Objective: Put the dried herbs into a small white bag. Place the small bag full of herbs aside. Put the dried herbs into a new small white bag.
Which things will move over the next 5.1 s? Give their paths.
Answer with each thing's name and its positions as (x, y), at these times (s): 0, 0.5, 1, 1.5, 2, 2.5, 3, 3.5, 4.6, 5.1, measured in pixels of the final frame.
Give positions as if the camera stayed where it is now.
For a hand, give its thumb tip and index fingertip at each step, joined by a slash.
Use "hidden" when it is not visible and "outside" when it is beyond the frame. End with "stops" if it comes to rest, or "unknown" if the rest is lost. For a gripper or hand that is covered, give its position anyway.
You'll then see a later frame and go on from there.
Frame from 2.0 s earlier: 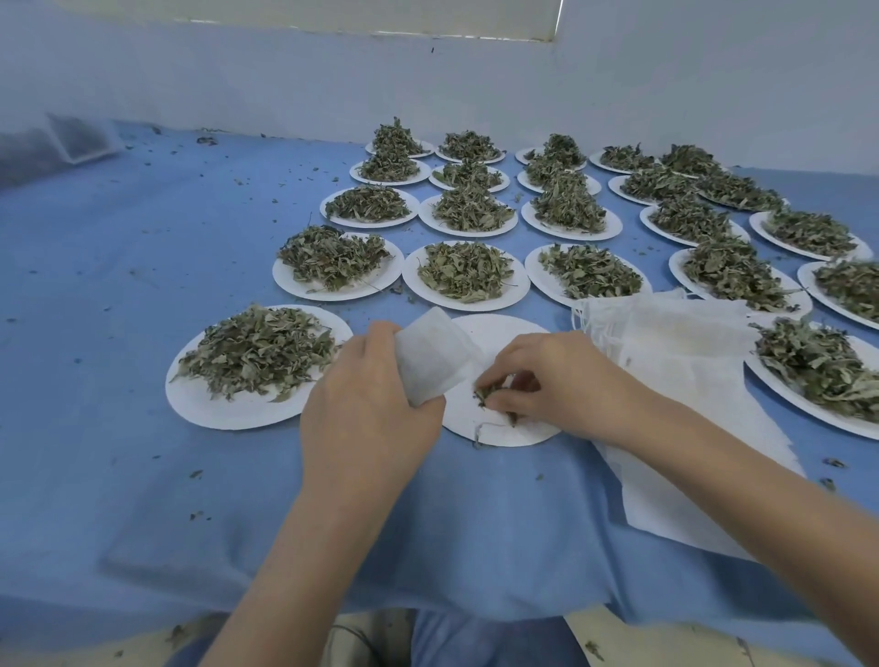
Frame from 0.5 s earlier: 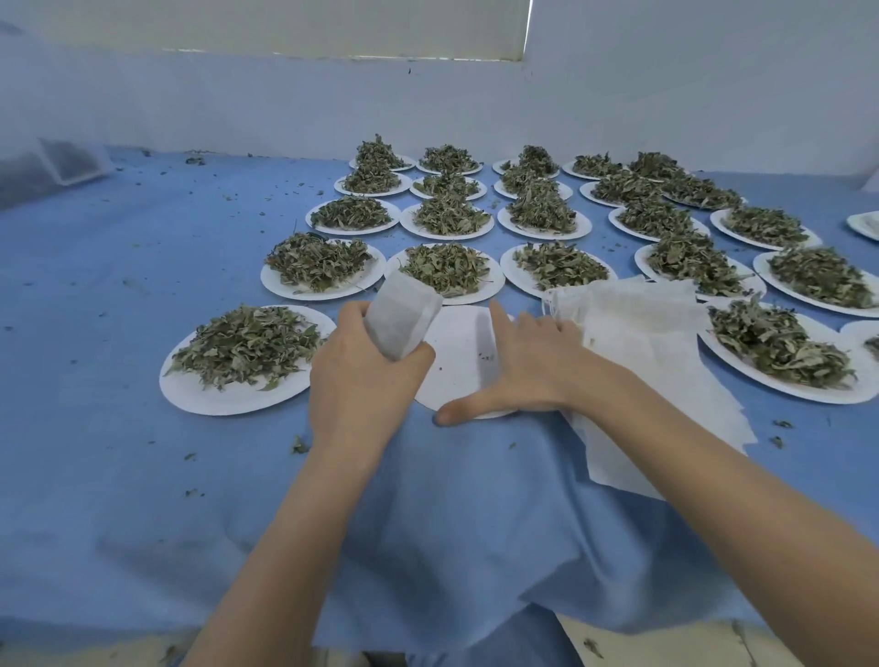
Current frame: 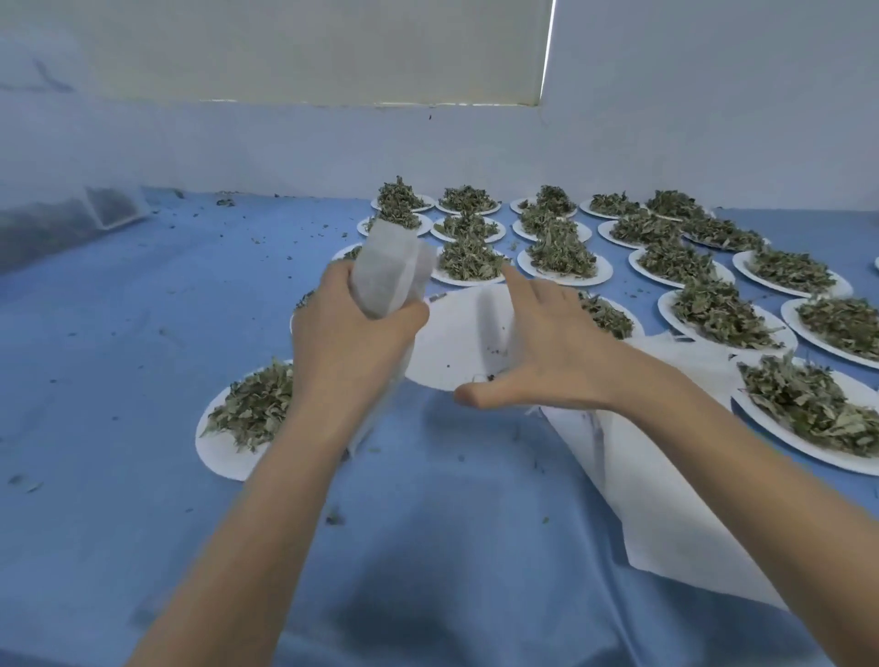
small white filter bag: (390, 278) (248, 171) (187, 217) (194, 239) stops
white paper plate: (474, 338) (322, 206) (280, 225) (272, 229) (275, 236) stops
small white filter bag: (714, 440) (714, 440) (714, 440) (714, 440) (714, 440) (714, 440) (706, 471) (698, 468) (517, 303) (509, 271)
left hand: (418, 302)/(385, 284) (283, 176)/(235, 171) (199, 233)/(151, 207) (213, 205)/(185, 180) (363, 269)/(356, 243) (592, 340)/(602, 312) (628, 378)/(643, 331) (658, 414)/(643, 377) (516, 231)/(528, 242) (509, 232)/(516, 235)
right hand: (453, 399)/(493, 259) (286, 219)/(334, 152) (244, 232)/(291, 194) (232, 210)/(282, 167) (368, 270)/(391, 226) (633, 348)/(622, 338) (665, 365)/(669, 353) (652, 409)/(635, 381) (494, 265)/(535, 294) (494, 262)/(538, 288)

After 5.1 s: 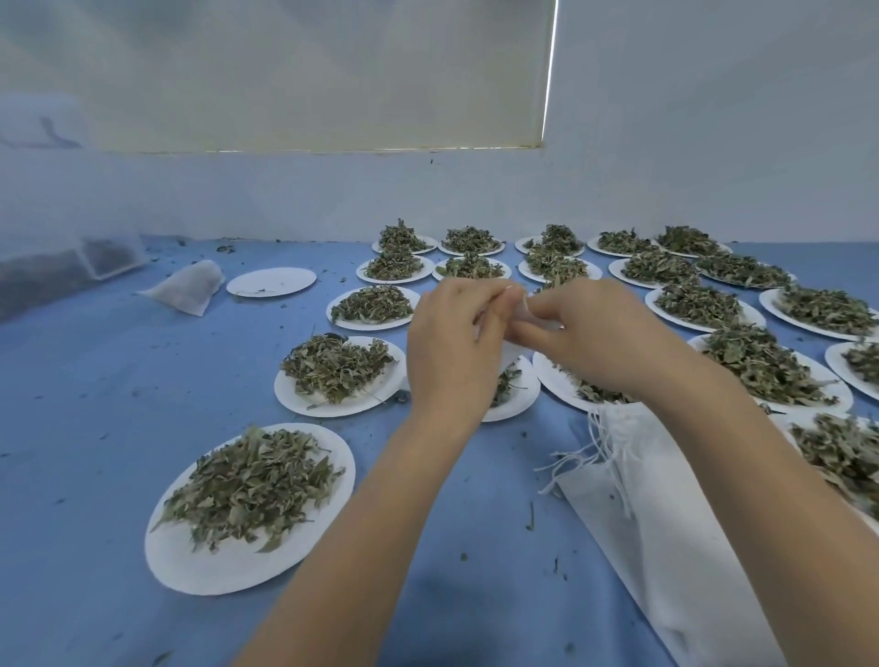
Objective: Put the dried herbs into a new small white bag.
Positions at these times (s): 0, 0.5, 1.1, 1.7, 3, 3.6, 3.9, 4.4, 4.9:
small white filter bag: (514, 337) (406, 300) (327, 321) (150, 397) (195, 398) (208, 395) (190, 398) (205, 410) (209, 408)
left hand: (513, 284)/(522, 287) (535, 274)/(543, 268) (405, 345)/(433, 274) (151, 429)/(144, 370) (223, 411)/(222, 357) (238, 399)/(235, 370) (222, 401)/(219, 360) (234, 411)/(231, 369) (231, 406)/(232, 363)
right hand: (497, 317)/(550, 348) (508, 306)/(518, 334) (426, 290)/(393, 303) (248, 361)/(208, 364) (221, 368)/(214, 357) (200, 396)/(179, 376) (215, 390)/(184, 364) (202, 404)/(215, 427) (234, 395)/(202, 398)

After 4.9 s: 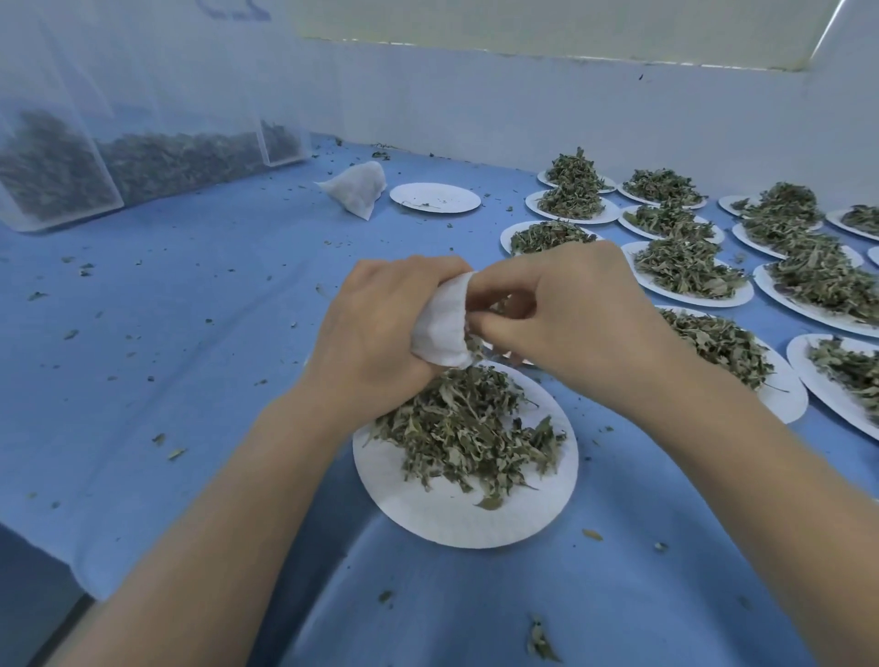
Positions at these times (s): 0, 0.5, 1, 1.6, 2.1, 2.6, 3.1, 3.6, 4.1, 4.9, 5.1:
small white filter bag: (439, 325) (429, 318) (396, 306) (401, 313) (410, 312) (415, 324) (406, 308) (399, 302) (420, 332) (400, 311) (384, 301)
left hand: (461, 328)/(459, 277) (459, 331)/(445, 263) (383, 330)/(394, 281) (389, 341)/(405, 292) (419, 347)/(421, 281) (445, 346)/(442, 292) (438, 333)/(437, 277) (430, 320)/(416, 264) (449, 340)/(454, 295) (416, 338)/(409, 294) (394, 329)/(391, 284)
right hand: (475, 316)/(440, 311) (447, 335)/(404, 320) (424, 426)/(434, 362) (492, 329)/(485, 327) (465, 315)/(456, 311) (455, 326)/(452, 351) (462, 339)/(427, 275) (450, 297)/(449, 278) (412, 333)/(417, 358) (441, 308)/(432, 294) (433, 381)/(439, 354)

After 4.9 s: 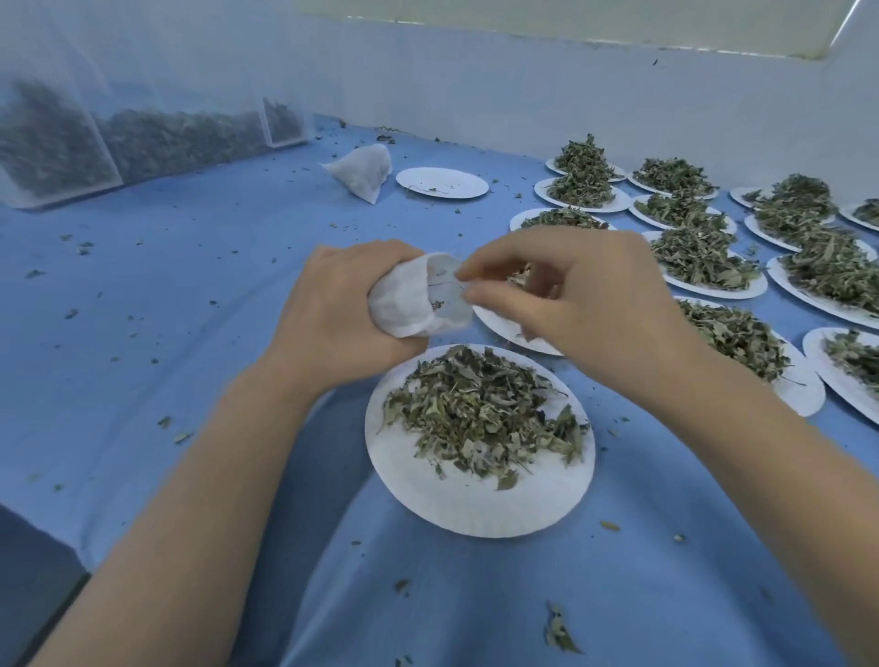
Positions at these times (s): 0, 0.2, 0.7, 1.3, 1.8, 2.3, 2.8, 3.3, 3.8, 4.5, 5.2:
small white filter bag: (412, 296) (396, 285) (401, 294) (429, 316) (427, 313) (415, 314) (415, 315) (429, 320) (422, 306) (433, 315) (389, 285)
left hand: (428, 323)/(421, 278) (406, 314)/(403, 267) (412, 325)/(419, 275) (448, 346)/(449, 285) (454, 341)/(446, 285) (443, 345)/(433, 296) (440, 345)/(432, 296) (463, 325)/(439, 284) (458, 320)/(440, 269) (467, 336)/(467, 278) (395, 317)/(400, 262)
right hand: (459, 291)/(450, 277) (448, 367)/(452, 340) (460, 344)/(466, 343) (452, 311)/(469, 325) (498, 296)/(487, 282) (448, 372)/(456, 356) (488, 323)/(484, 321) (449, 310)/(450, 312) (457, 300)/(446, 275) (456, 308)/(437, 318) (455, 314)/(458, 317)

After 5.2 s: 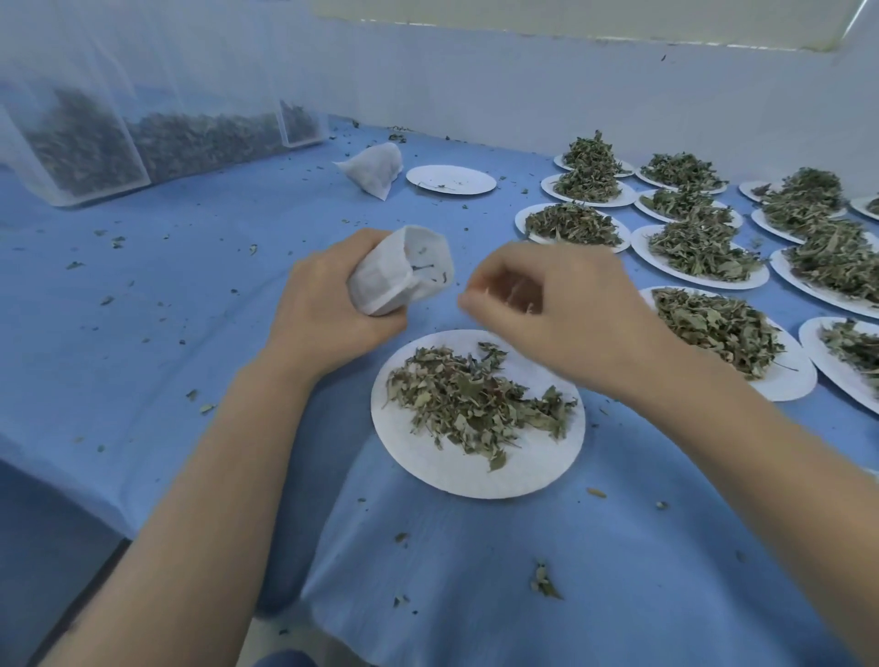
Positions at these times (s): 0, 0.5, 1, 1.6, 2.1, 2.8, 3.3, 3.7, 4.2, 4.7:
small white filter bag: (396, 272) (399, 278) (423, 298) (430, 297) (418, 290) (437, 314) (426, 306) (419, 295) (418, 294) (423, 302)
dried green herbs: (474, 399) (475, 393) (493, 285) (484, 281) (495, 392) (495, 392) (495, 392) (490, 384) (494, 343) (472, 300)
left hand: (400, 301)/(405, 251) (400, 307)/(410, 256) (425, 327)/(438, 270) (436, 310)/(438, 260) (434, 314)/(433, 251) (477, 325)/(462, 287) (441, 333)/(441, 271) (433, 320)/(430, 265) (428, 318)/(427, 268) (447, 323)/(438, 265)
right hand: (453, 295)/(457, 299) (420, 370)/(418, 351) (487, 283)/(467, 274) (466, 304)/(438, 266) (452, 284)/(435, 278) (443, 308)/(423, 313) (478, 314)/(474, 301) (469, 397)/(480, 351) (481, 327)/(479, 324) (458, 291)/(484, 318)

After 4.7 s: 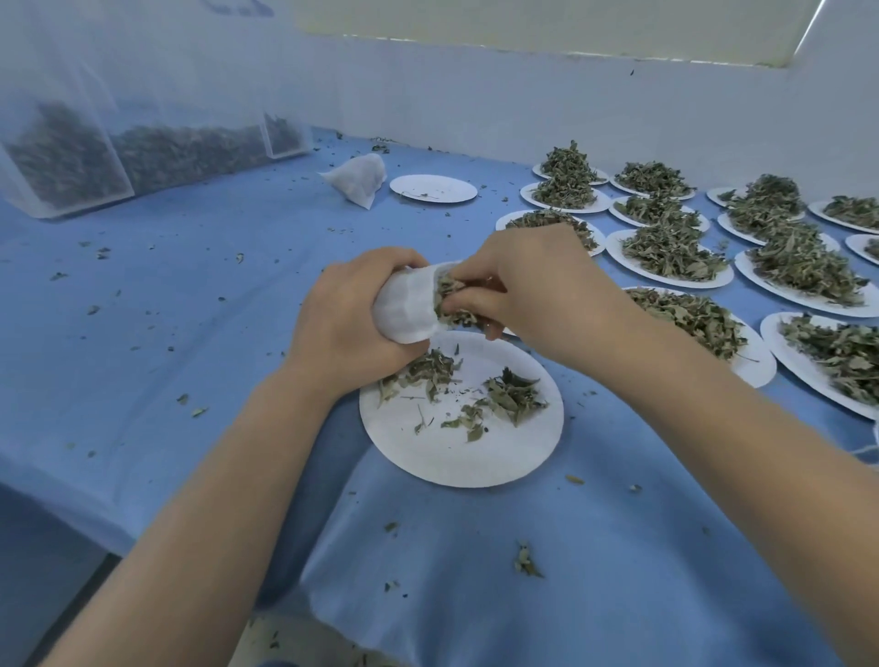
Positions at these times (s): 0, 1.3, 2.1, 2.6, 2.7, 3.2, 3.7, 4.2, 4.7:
small white filter bag: (408, 304) (396, 293) (382, 276) (383, 277) (385, 277) (387, 280) (402, 299) stops
dried green herbs: (453, 300) (471, 389) (455, 398) (475, 390) (476, 389) (459, 397) (481, 307) (434, 277) (428, 299)
left hand: (431, 324)/(421, 269) (431, 317)/(413, 249) (401, 302)/(390, 254) (402, 304)/(394, 257) (402, 304)/(394, 257) (403, 307)/(395, 261) (407, 320)/(403, 268) (440, 315)/(413, 265) (449, 314)/(421, 264)
right hand: (440, 292)/(465, 318) (428, 285)/(402, 287) (413, 398)/(407, 386) (456, 403)/(463, 332) (434, 427)/(458, 340) (436, 393)/(437, 377) (470, 303)/(480, 315) (418, 291)/(423, 295) (424, 282)/(402, 288)

